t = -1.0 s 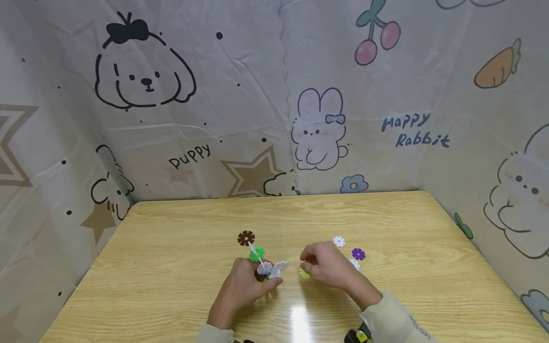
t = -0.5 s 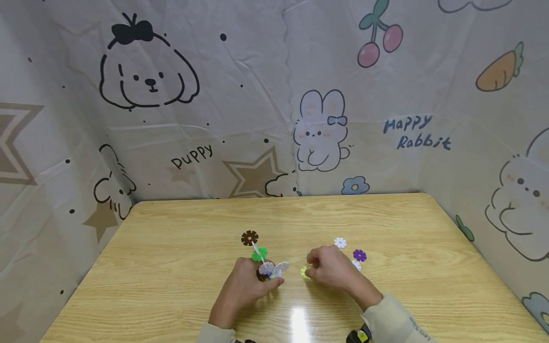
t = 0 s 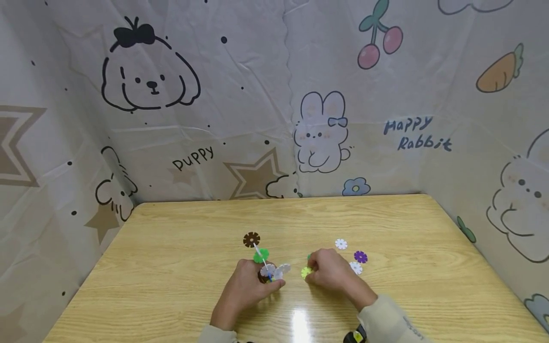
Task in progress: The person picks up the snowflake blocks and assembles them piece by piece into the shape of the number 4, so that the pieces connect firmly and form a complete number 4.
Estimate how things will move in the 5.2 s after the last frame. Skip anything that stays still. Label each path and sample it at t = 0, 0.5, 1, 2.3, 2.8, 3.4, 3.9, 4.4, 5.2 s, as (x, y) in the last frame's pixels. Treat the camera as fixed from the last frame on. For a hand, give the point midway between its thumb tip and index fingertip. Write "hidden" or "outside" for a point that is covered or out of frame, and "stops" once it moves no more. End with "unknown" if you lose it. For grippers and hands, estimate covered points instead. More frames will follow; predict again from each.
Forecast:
yellow-green snowflake block: (306, 272) (306, 274) (306, 274) (304, 263) (297, 258) (293, 257) stops
right hand: (306, 274) (306, 274) (307, 275) (306, 264) (299, 259) stops

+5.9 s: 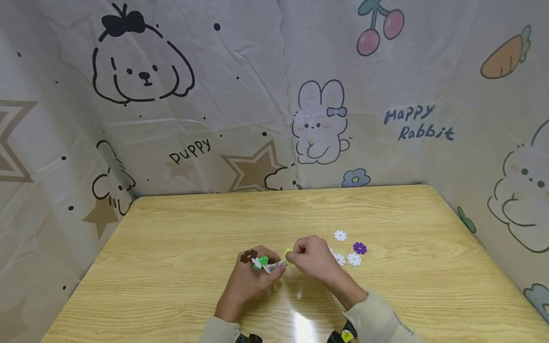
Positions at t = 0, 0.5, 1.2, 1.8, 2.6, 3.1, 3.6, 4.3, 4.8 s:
dark green snowflake block: hidden hidden (310, 254) (310, 254) (311, 251) (310, 249) (312, 249) (312, 251) (297, 249)
right hand: (291, 257) (289, 259) (303, 246) (309, 248) (310, 250) (310, 251) (311, 248) (309, 248) (298, 248)

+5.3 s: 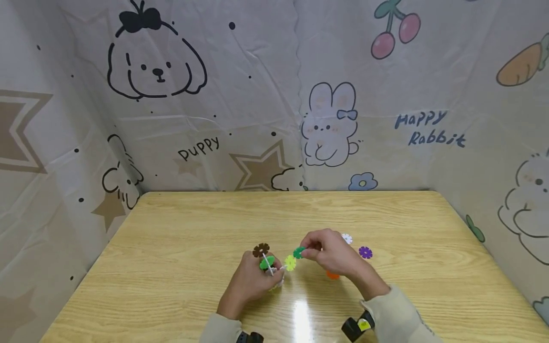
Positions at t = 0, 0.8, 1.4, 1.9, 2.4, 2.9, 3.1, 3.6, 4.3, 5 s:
dark green snowflake block: (298, 252) (297, 254) (295, 254) (295, 253) (290, 255) (288, 255) stops
left hand: (281, 268) (284, 269) (282, 268) (285, 266) (282, 258) (282, 256) (283, 256) (283, 253) (280, 254) (278, 255)
right hand: (301, 252) (300, 253) (297, 253) (297, 253) (292, 254) (289, 255) (288, 255) (287, 252) (303, 252) (322, 260)

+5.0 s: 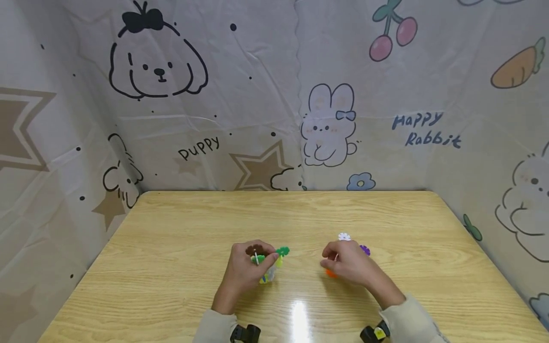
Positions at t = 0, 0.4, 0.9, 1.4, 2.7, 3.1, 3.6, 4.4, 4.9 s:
orange snowflake block: (330, 272) (330, 268) (330, 269) (331, 268) (306, 246) (297, 245) (293, 246) (290, 246) (288, 245)
right hand: (321, 258) (326, 267) (328, 268) (330, 266) (307, 245) (299, 244) (296, 247) (293, 247) (289, 246)

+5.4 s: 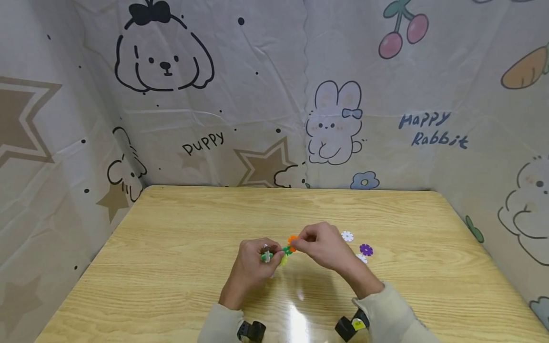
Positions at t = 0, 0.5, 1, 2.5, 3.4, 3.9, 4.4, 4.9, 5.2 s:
white snowflake block: (332, 253) (332, 253) (332, 253) (332, 249) (332, 250) (320, 242) (311, 238) (305, 239) (304, 240)
right hand: (293, 244) (307, 237) (317, 240) (331, 250) (329, 249) (319, 241) (312, 238) (306, 239) (305, 239)

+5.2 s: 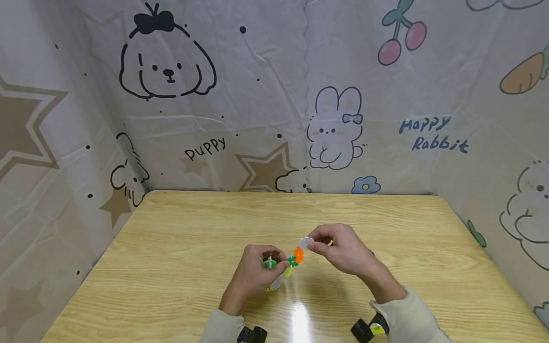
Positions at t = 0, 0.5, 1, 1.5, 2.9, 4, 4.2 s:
right hand: (306, 243) (305, 244) (306, 246) (303, 246) (335, 250) (345, 263) (346, 264)

